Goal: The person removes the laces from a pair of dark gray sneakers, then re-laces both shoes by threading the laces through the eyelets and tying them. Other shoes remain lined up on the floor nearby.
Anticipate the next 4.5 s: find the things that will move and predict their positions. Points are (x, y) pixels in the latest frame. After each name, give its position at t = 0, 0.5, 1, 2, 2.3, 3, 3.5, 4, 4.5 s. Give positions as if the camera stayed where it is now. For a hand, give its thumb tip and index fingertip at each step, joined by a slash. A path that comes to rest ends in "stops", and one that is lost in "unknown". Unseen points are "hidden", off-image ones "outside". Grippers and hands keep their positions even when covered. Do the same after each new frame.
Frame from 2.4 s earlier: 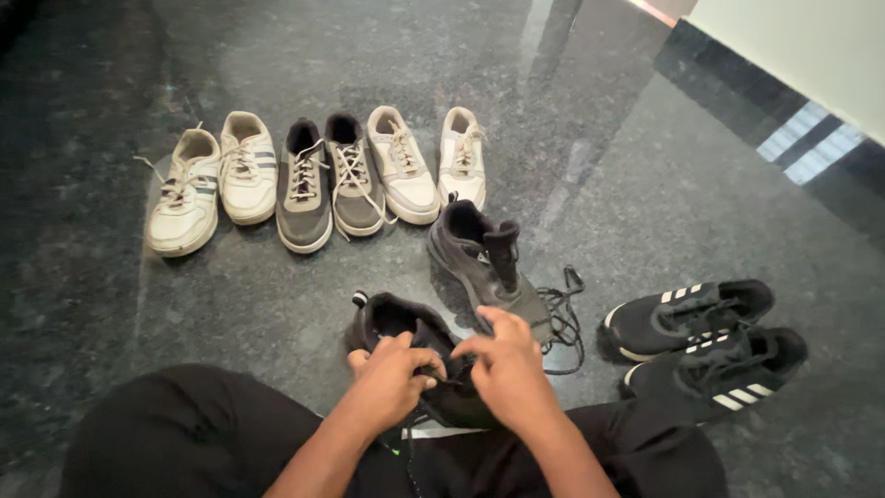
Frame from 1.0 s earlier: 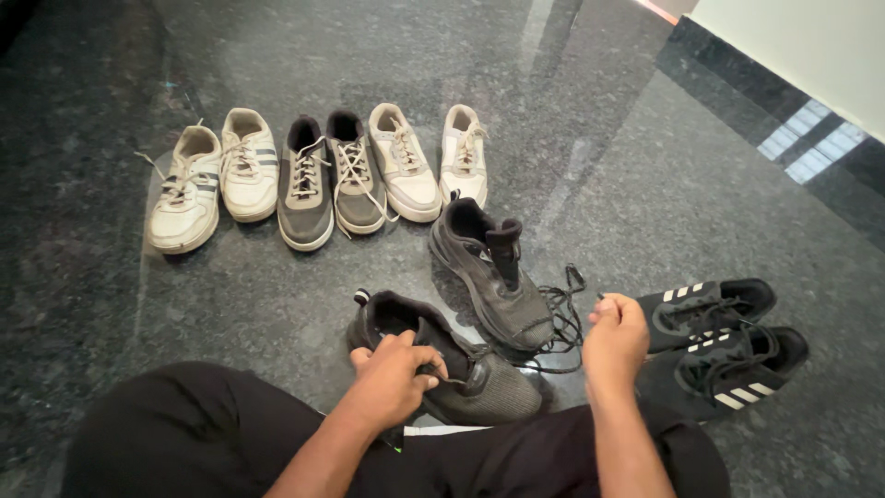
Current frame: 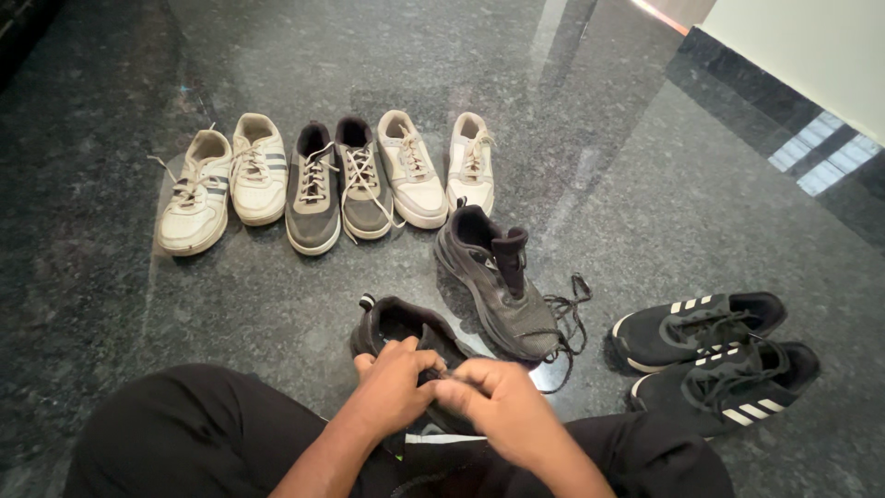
dark speckled shoelace: (445, 385) (454, 402) (396, 452) (417, 431) (416, 431) (411, 436) (411, 435) (415, 430) (411, 459)
right hand: (441, 397)/(448, 404) (452, 459)/(451, 457) (466, 375)/(478, 377) (464, 394)/(469, 392) (452, 418)/(466, 407) (464, 377)/(463, 388) (444, 402)/(454, 410) (469, 383)/(465, 392) (493, 359)/(478, 364)

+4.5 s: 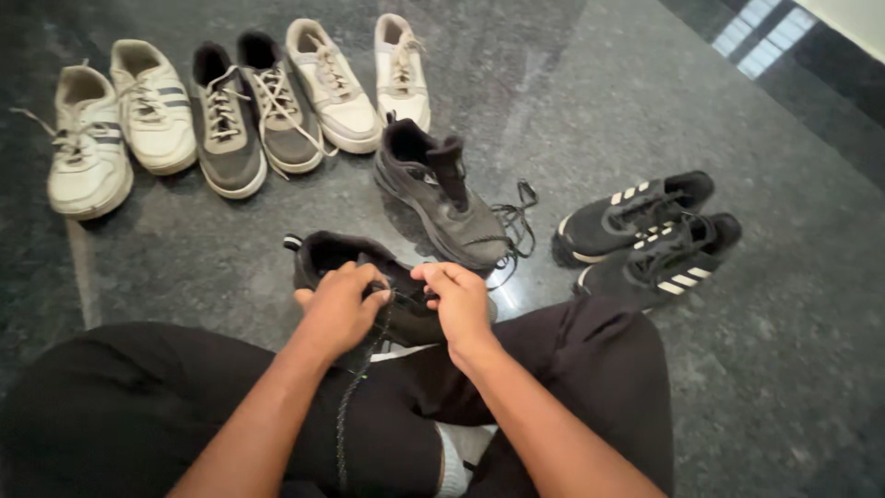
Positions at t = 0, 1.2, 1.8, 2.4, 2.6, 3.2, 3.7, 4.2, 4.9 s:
dark speckled shoelace: (359, 371) (379, 347) (369, 373) (372, 374) (359, 383) (373, 358) (385, 332) (415, 371) (402, 367)
right hand: (429, 268)/(416, 276) (409, 289)/(417, 287) (403, 319)/(424, 324) (410, 289)/(419, 295) (387, 383)/(390, 381) (393, 286)/(408, 297) (389, 358)/(395, 354) (439, 280)/(449, 278) (429, 291)/(441, 286)

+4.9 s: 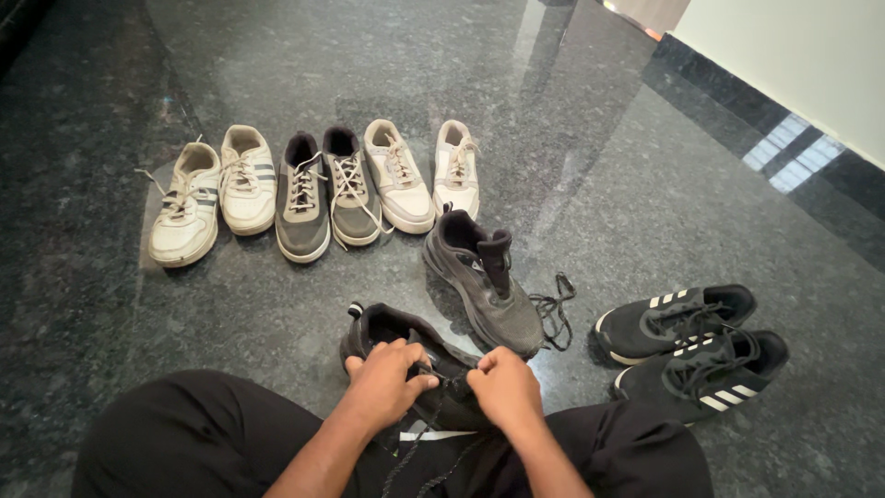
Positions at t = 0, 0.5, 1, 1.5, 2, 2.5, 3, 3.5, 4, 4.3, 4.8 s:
dark gray sneaker: (437, 371) (439, 370) (435, 371) (438, 373) (437, 374) (435, 373) (438, 373) (429, 369) (421, 382) stops
dark speckled shoelace: (442, 450) (440, 446) (432, 443) (446, 452) (449, 449) (452, 444) (452, 444) (459, 452) (463, 460) (466, 446) (459, 432)
left hand: (434, 386)/(425, 371) (435, 388)/(426, 370) (431, 390)/(422, 369) (432, 394)/(422, 373) (434, 400)/(421, 379) (435, 400)/(423, 379) (435, 396)/(425, 378) (433, 376)/(421, 362) (437, 392)/(442, 324) (435, 383)/(435, 338) (432, 386)/(439, 332)
right hand: (476, 374)/(487, 370) (475, 365)/(483, 373) (466, 380)/(474, 385) (464, 400)/(460, 412) (465, 368)/(463, 370) (521, 327)/(505, 327) (474, 378)/(487, 369) (468, 372)/(478, 356) (463, 361)/(465, 347) (481, 355)/(480, 351) (494, 359)/(494, 354)

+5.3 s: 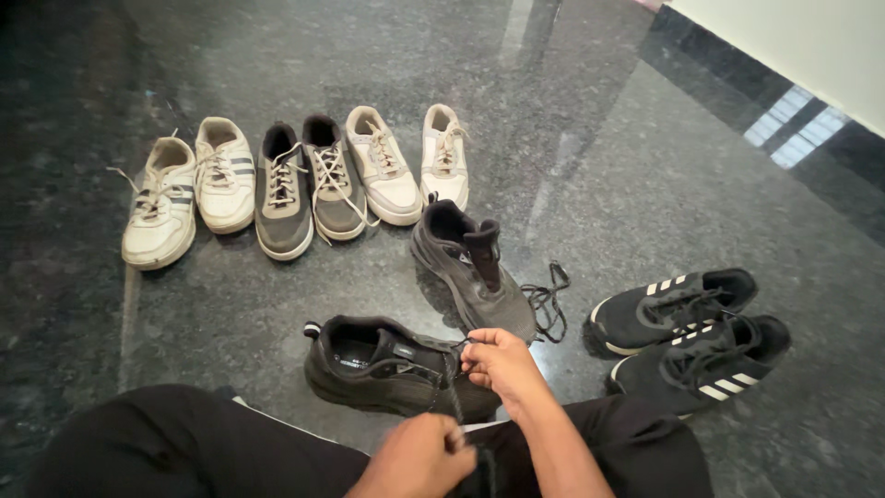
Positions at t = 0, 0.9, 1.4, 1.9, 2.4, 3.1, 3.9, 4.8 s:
dark speckled shoelace: (456, 404) (424, 323) (423, 322) (425, 314) (477, 347) (556, 382) (485, 403) (544, 341)
left hand: (468, 455)/(455, 451) (431, 383)/(411, 320) (434, 387)/(424, 372) (437, 402)/(443, 339) (432, 390)/(429, 330) (425, 383)/(418, 333) (421, 379)/(415, 328) (416, 378)/(406, 330)
right hand: (466, 351)/(466, 341) (472, 337)/(468, 330) (473, 360)/(472, 359) (464, 360)/(468, 369) (549, 342)/(549, 351) (632, 338)/(650, 340) (463, 342)/(475, 369) (609, 316)/(629, 327)

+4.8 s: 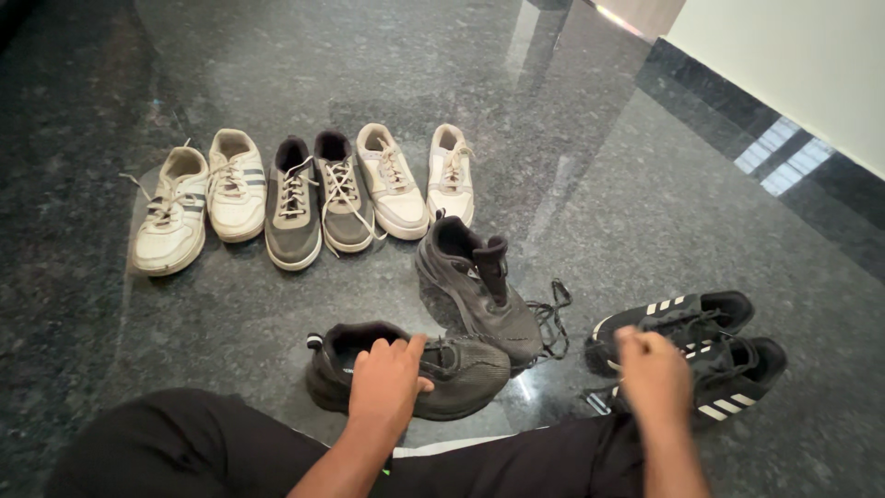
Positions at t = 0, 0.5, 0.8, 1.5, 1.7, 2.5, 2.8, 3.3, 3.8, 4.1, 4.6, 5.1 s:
dark speckled shoelace: (556, 353) (562, 386) (556, 405) (510, 413) (521, 423) (571, 403) (566, 402) (520, 408) (562, 400) (518, 388) (535, 358) (535, 358)
left hand: (431, 385)/(423, 337) (431, 381)/(423, 344) (432, 383)/(422, 346) (442, 386)/(435, 335) (451, 391)/(450, 352) (454, 388)/(446, 382) (450, 376)/(449, 378) (452, 369)/(441, 372) (437, 372)/(443, 365) (438, 357)/(441, 338) (408, 358)/(407, 327) (427, 329)/(431, 296)
right hand: (621, 330)/(640, 342) (454, 373)/(472, 359) (462, 353)/(472, 379) (513, 330)/(515, 359) (506, 347)/(524, 336) (469, 398)/(480, 394) (473, 386)/(482, 384) (497, 359)/(507, 362) (483, 351)/(481, 350) (541, 329)/(539, 327) (617, 309)/(617, 301) (482, 387)/(490, 385)

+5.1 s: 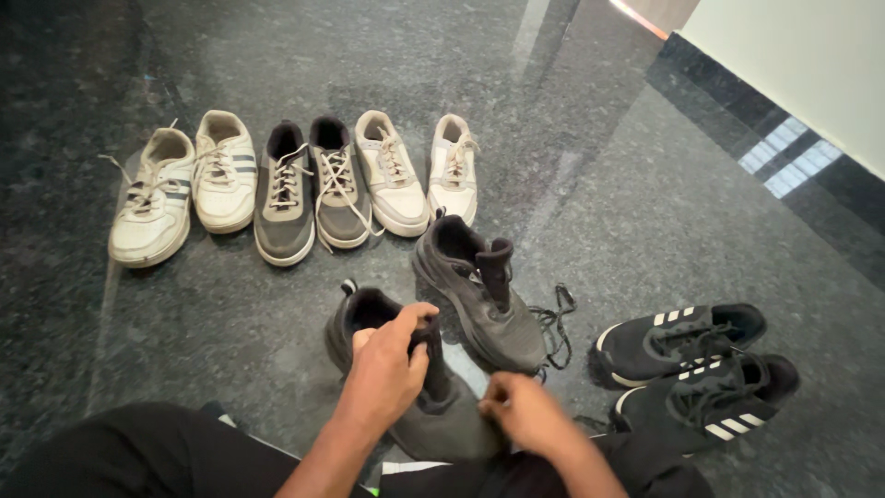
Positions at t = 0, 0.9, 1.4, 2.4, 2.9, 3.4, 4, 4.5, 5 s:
dark gray sneaker: (415, 379) (393, 372) (391, 374) (377, 329) (376, 321) (368, 322) (362, 309) stops
dark gray sneaker: (478, 295) (478, 295) (478, 295) (478, 295) (502, 328) (508, 334) (435, 340) (428, 325) (430, 328)
left hand: (425, 348)/(430, 313) (385, 321)/(393, 305) (400, 316)/(399, 304) (389, 357)/(338, 284) (395, 332)/(337, 280) (404, 326)/(383, 270) (439, 343)/(439, 292) (433, 323)/(438, 307) (441, 347)/(434, 316)
right hand: (481, 407)/(490, 404) (426, 421)/(442, 419) (423, 432)/(436, 426) (545, 333)/(564, 328) (473, 392)/(505, 381) (491, 369)/(528, 355) (457, 360)/(473, 335) (468, 318)/(462, 314) (464, 341)/(482, 314)

